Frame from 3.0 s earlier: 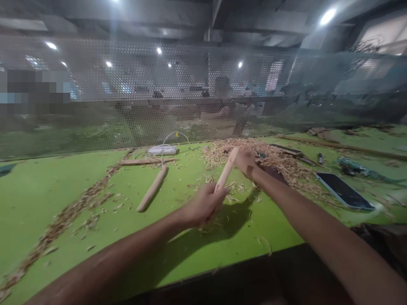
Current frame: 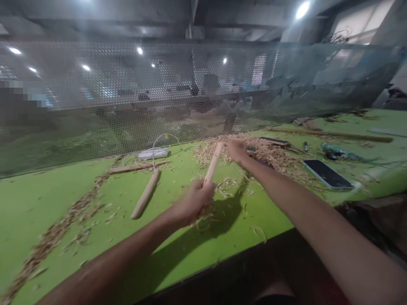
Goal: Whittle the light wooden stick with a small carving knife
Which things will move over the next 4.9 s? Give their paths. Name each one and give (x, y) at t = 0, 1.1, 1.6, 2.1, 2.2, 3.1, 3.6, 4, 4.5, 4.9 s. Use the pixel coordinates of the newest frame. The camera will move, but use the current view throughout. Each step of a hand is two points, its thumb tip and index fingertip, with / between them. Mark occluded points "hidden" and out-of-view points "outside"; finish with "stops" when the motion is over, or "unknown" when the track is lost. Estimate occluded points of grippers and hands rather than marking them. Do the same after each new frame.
light wooden stick: (208, 180) (191, 179) (194, 177) (191, 176) (192, 177) (193, 177) (194, 177) (194, 178) (204, 183) (203, 181)
small carving knife: (228, 146) (197, 171) (220, 149) (197, 171) (197, 171) (202, 167) (204, 164) (200, 169) (213, 153) (221, 149)
left hand: (214, 184)/(206, 196) (198, 180)/(195, 185) (202, 178)/(197, 187) (202, 174)/(193, 183) (201, 175)/(194, 183) unknown
right hand: (230, 148)/(231, 151) (201, 164)/(202, 167) (222, 152)/(221, 154) (202, 167)/(204, 171) (203, 165)/(204, 168) unknown

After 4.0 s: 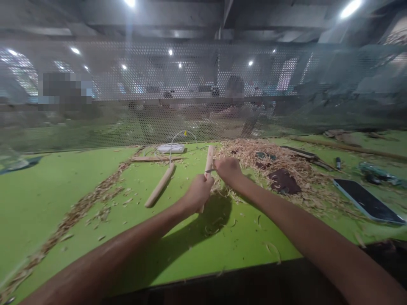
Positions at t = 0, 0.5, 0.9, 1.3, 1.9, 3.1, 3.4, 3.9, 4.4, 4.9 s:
light wooden stick: (207, 178) (217, 185) (216, 183) (214, 177) (210, 179) (204, 185) (206, 184) (207, 187) (211, 195) (203, 187)
small carving knife: (213, 169) (229, 155) (237, 152) (224, 164) (221, 161) (215, 156) (234, 152) (218, 161) (240, 153) (227, 161)
left hand: (213, 179)/(211, 185) (222, 188)/(220, 195) (222, 186)/(219, 194) (224, 178)/(221, 172) (223, 170)/(218, 179) (219, 175)/(214, 183) (222, 173)/(214, 184) (219, 173)/(214, 181) (226, 181)/(219, 191) (210, 171)/(213, 184)
right hand: (218, 164)/(218, 167) (235, 154)/(233, 158) (240, 152)/(237, 153) (225, 161)/(226, 162) (223, 154)/(222, 157) (225, 152)/(224, 157) (237, 148)/(240, 149) (224, 157)/(223, 160) (242, 154)/(243, 155) (228, 161)/(226, 165)

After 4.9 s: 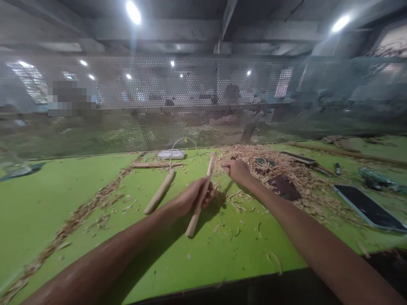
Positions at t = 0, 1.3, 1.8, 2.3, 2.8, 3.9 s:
light wooden stick: (203, 194) (177, 199) (179, 199) (186, 208) (195, 197) (197, 201)
small carving knife: (226, 168) (227, 169) (226, 168) (222, 167) (217, 169) hidden
left hand: (209, 178)/(212, 191) (195, 162)/(190, 174) (196, 166)/(195, 177) (202, 171)/(202, 175) (205, 174)/(210, 169) (208, 173)/(210, 169)
right hand: (227, 168)/(225, 172) (223, 167)/(231, 173) (222, 168)/(231, 174) (221, 166)/(225, 174) (219, 169)/(220, 175) (232, 150)/(231, 155)

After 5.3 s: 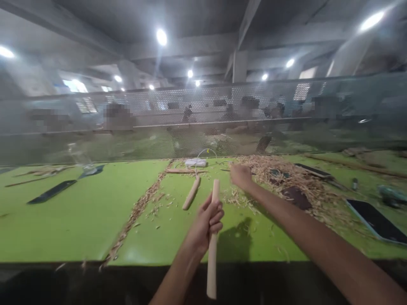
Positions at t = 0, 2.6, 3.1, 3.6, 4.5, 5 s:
light wooden stick: (214, 237) (230, 273) (226, 264) (235, 284) (228, 275) (225, 269)
small carving knife: hidden (250, 182) (230, 222) (241, 194) (231, 222) (229, 213)
left hand: (222, 202)/(220, 202) (233, 226)/(232, 226) (230, 227)/(226, 220) (242, 240)/(238, 233) (227, 230)/(228, 233) (225, 229)/(225, 234)
right hand: (235, 173)/(234, 174) (242, 183)/(242, 185) (236, 214)/(235, 219) (239, 195)/(240, 198) (235, 215)/(234, 219) (234, 207)/(233, 209)

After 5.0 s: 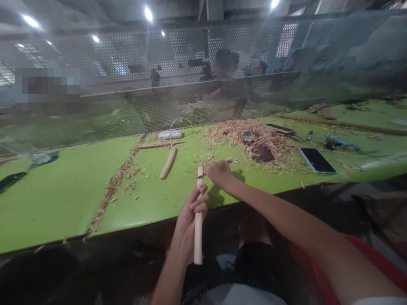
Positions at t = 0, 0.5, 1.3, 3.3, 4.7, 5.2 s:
light wooden stick: (199, 214) (199, 228) (210, 245) (201, 228) (198, 240) (206, 237)
small carving knife: (205, 175) (212, 173) (226, 156) hidden (219, 160) (215, 188)
left hand: (199, 187)/(198, 190) (202, 193)/(199, 198) (212, 204)/(207, 204) (203, 196)/(206, 192) (203, 199)/(200, 205) (209, 200)/(207, 206)
right hand: (209, 168)/(209, 171) (215, 171)/(217, 174) (224, 157)/(224, 160) unknown

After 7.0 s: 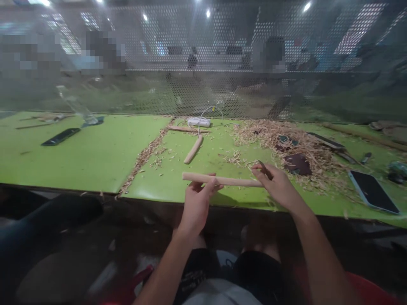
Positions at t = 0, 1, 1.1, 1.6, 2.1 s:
light wooden stick: (223, 180) (219, 164) (224, 161) (215, 162) (219, 163)
small carving knife: (266, 169) (233, 174) (229, 178) (227, 184) (224, 182)
left hand: (216, 179)/(215, 176) (222, 189)/(227, 185) (224, 187)/(228, 186) (225, 185)/(222, 192) (227, 184)/(222, 192)
right hand: (253, 170)/(251, 171) (235, 173)/(236, 179) (233, 178)/(232, 182) (230, 182)/(228, 185) (227, 179)/(228, 182)

